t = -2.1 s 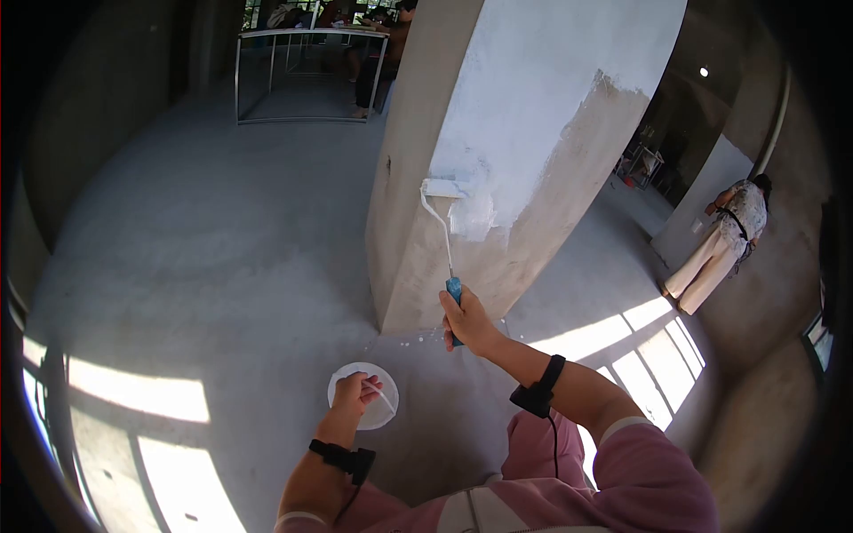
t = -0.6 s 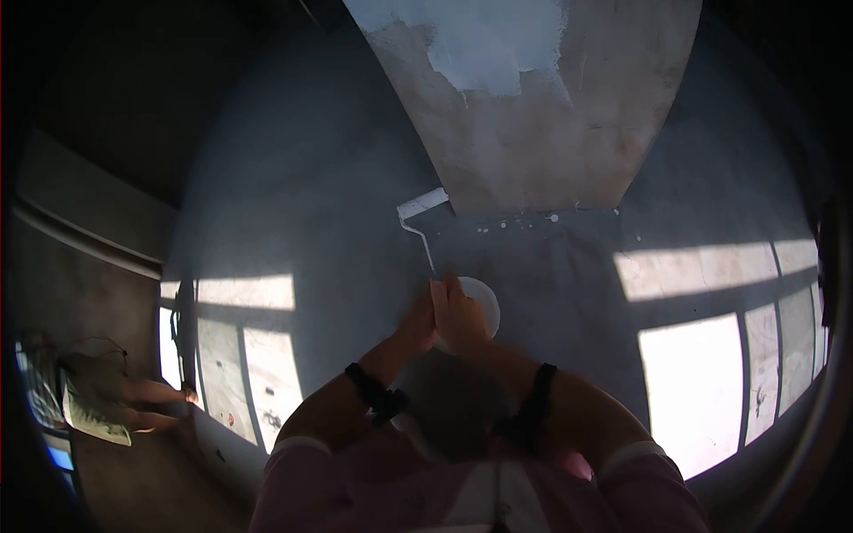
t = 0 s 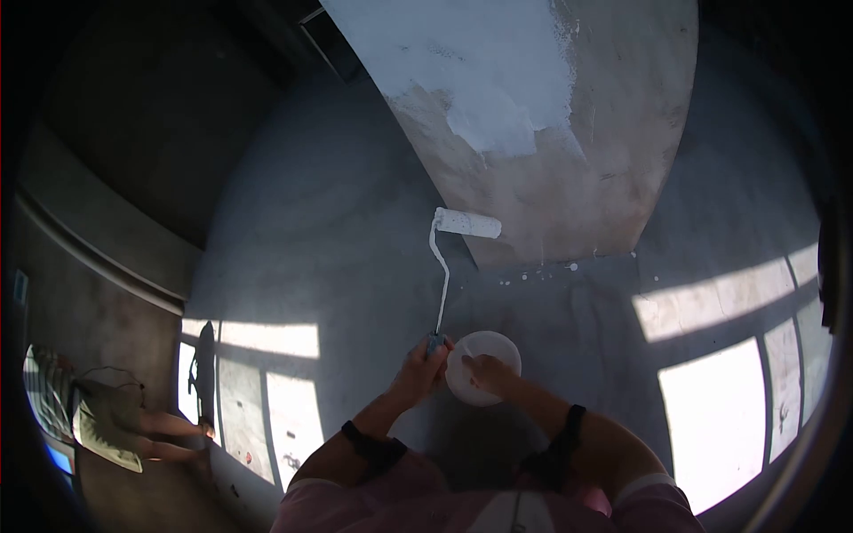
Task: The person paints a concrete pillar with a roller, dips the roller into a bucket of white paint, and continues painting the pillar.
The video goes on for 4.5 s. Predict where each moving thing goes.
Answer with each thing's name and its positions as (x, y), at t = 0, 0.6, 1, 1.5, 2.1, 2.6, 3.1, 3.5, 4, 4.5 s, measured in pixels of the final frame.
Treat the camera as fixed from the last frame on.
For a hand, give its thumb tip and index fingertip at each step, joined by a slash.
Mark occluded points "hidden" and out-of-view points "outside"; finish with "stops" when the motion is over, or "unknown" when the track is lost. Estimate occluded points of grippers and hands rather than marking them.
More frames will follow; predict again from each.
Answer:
paint roller with blue handle: (445, 270) (456, 182) (461, 205) (455, 208) (444, 194) (434, 183) (408, 141) (424, 172) (402, 106) (409, 108)
white plastic paint bucket: (484, 368) (484, 368) (481, 373) (512, 362) (510, 365) (510, 366) (509, 365) (519, 341) (531, 352) (531, 352)
left hand: (438, 342)/(445, 344) (476, 241)/(480, 264) (476, 257)/(480, 280) (467, 258)/(476, 279) (458, 246)/(468, 268) (454, 243)/(462, 267) (430, 203)/(443, 230) (437, 234)/(446, 259) (421, 171)/(433, 204) (426, 176)/(431, 210)
right hand: (461, 373)/(470, 366) (453, 395)/(470, 383) (461, 387)/(471, 380) (484, 361)/(486, 357) (489, 350)/(490, 354) (491, 354)/(495, 355) (495, 348)/(496, 349) (504, 329)/(506, 332) (522, 347)/(524, 350) (527, 360)/(523, 355)

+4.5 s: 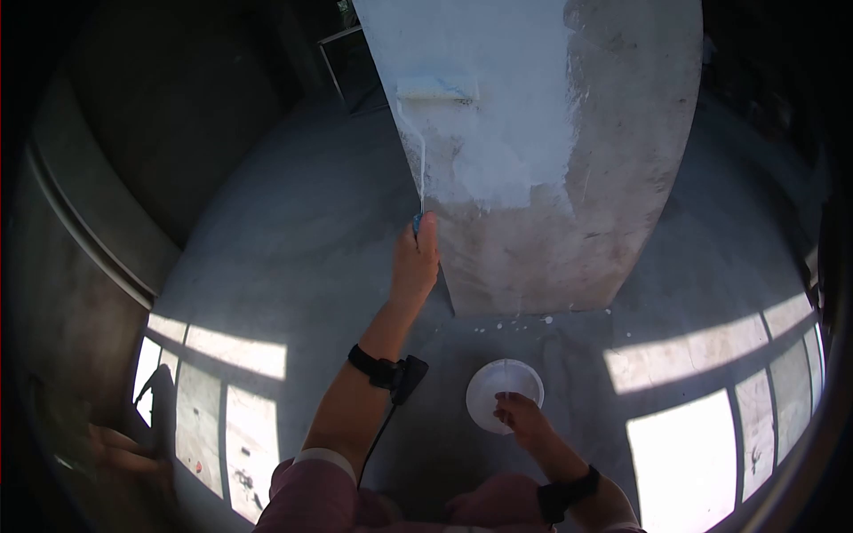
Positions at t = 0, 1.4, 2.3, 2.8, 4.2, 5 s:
paint roller with blue handle: (424, 147) (430, 179) (445, 116) (461, 239) (500, 189) (461, 235)
left hand: (429, 214)/(428, 247) (436, 243)/(439, 269) (455, 184)/(459, 221) (466, 298)/(465, 317) (500, 254)/(494, 270) (489, 310)/(485, 316)

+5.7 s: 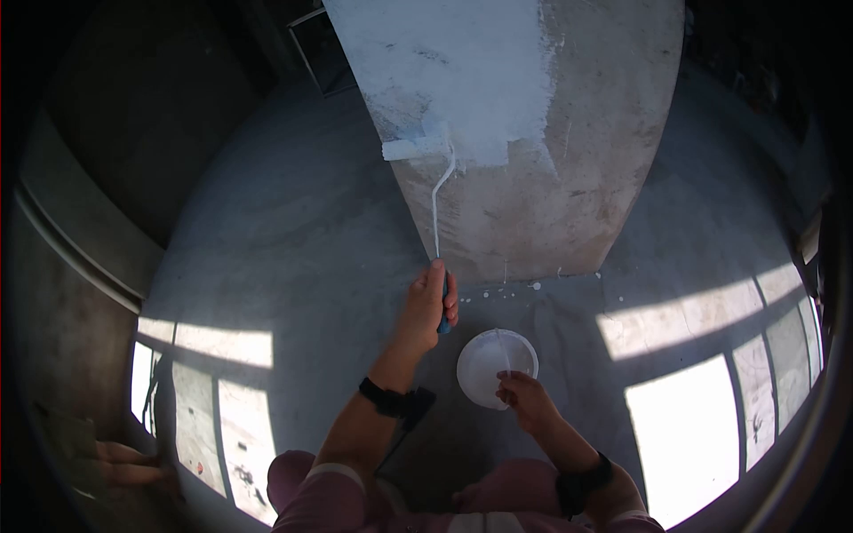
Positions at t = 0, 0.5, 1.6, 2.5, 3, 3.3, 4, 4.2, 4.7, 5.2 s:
paint roller with blue handle: (435, 197) hidden (456, 220) (441, 251) (445, 293) (464, 310) (505, 320) (512, 324) (514, 328) (517, 334)
white plastic paint bucket: (497, 369) (495, 368) (496, 369) (500, 371) (526, 357) (534, 329) (541, 322) stops
right hand: (505, 382)/(498, 378) (504, 380)/(497, 376) (505, 382)/(499, 377) (512, 384)/(505, 381) (532, 341)/(524, 339) (538, 319)/(531, 312) (571, 341)/(564, 337) stops

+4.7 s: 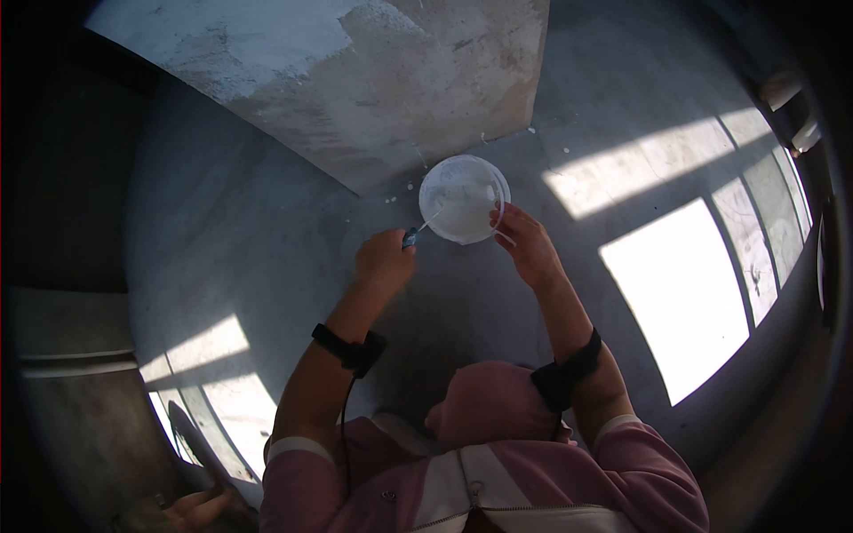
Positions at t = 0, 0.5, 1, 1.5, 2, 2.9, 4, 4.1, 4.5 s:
paint roller with blue handle: (433, 217) (437, 223) (433, 220) (417, 217) (365, 192) (301, 86) (332, 97) (329, 104) (288, 83)
white plastic paint bucket: (464, 200) (464, 200) (463, 200) (459, 200) (401, 181) (369, 129) (373, 175) (381, 177) (452, 187)
left hand: (411, 248)/(403, 246) (399, 258)/(404, 269) (394, 267)/(406, 277) (387, 273)/(392, 279) (329, 266)/(340, 266) (275, 186)/(287, 192) (340, 176)/(328, 173) (337, 178)/(328, 182) (330, 153)/(337, 167)
right hand: (506, 214)/(496, 206) (508, 213)/(496, 207) (507, 214)/(496, 208) (474, 196)/(462, 189) (428, 111)/(411, 118) (392, 50)/(378, 55) (387, 159)/(381, 142) (398, 162)/(391, 148) (454, 159)/(446, 152)

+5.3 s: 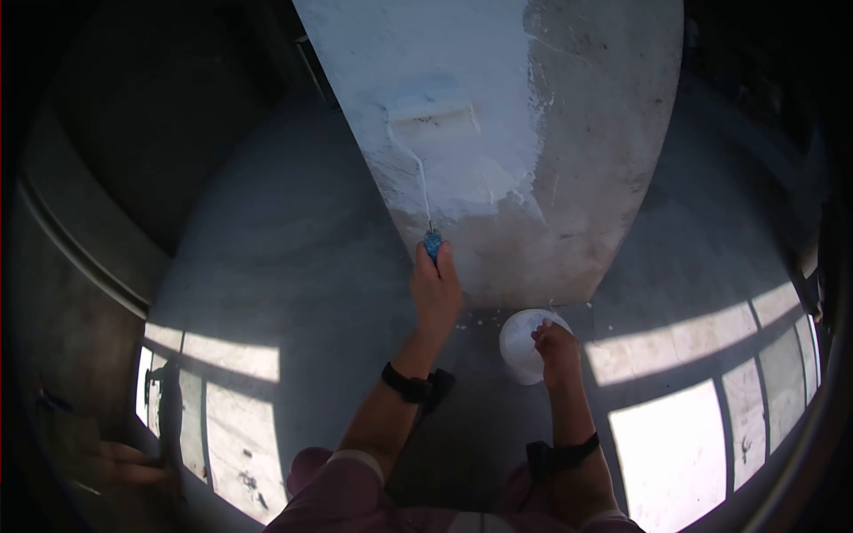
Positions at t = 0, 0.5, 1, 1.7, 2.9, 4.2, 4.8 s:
paint roller with blue handle: (420, 168) (414, 170) (415, 207) (388, 183) (385, 209) (308, 84) (390, 201)
white plastic paint bucket: (533, 345) (547, 342) (549, 353) (549, 347) (550, 355) stops
left hand: (446, 245)/(443, 253) (441, 248)/(439, 255) (440, 281)/(434, 284) (422, 257)/(416, 262) (414, 281)/(410, 285) (348, 168)/(352, 192) (415, 280)/(408, 286)
right hand: (546, 328)/(545, 322) (558, 330)/(556, 326) (563, 333)/(562, 329) (564, 328)/(562, 330) stops

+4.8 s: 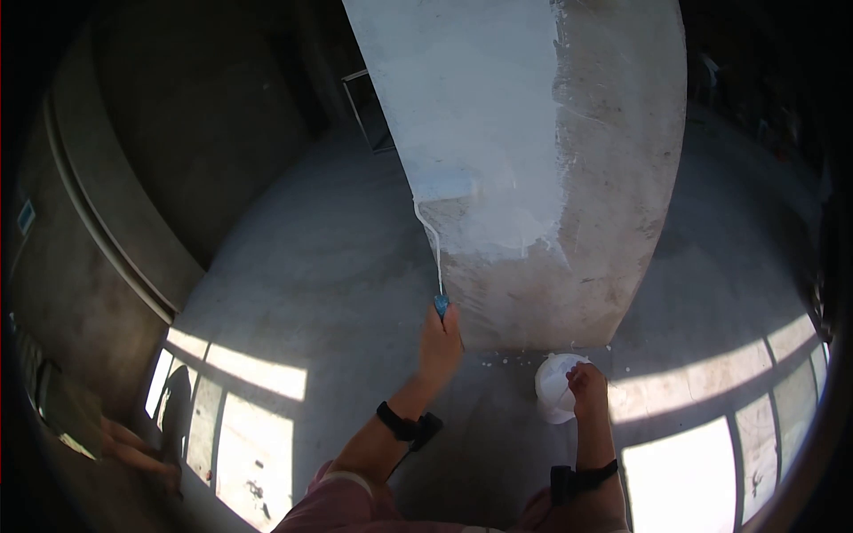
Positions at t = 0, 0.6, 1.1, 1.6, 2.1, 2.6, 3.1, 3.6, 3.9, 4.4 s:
paint roller with blue handle: (437, 240) (457, 207) (482, 287) (450, 288) (421, 233) (446, 280) (450, 283) (444, 263) (443, 267) (444, 290)
white plastic paint bucket: (565, 386) (570, 386) (570, 385) (568, 387) (563, 388) (560, 388) (561, 389) (559, 394) (551, 401) (544, 410)
left hand: (454, 309)/(446, 315) (479, 277)/(472, 283) (492, 346)/(484, 351) (464, 346)/(465, 363) (447, 296)/(447, 306) (462, 338)/(457, 342) (463, 339)/(458, 343) (457, 320)/(452, 326) (456, 328)/(451, 331) (452, 343)/(447, 348)
right hand: (581, 366)/(580, 368) (584, 367)/(581, 368) (585, 368)/(582, 369) (582, 368)/(579, 369) (582, 369)/(578, 369) (579, 369)/(575, 371) (579, 370)/(577, 372) (572, 375)/(572, 378) (556, 378)/(557, 382) (542, 390)/(540, 392)

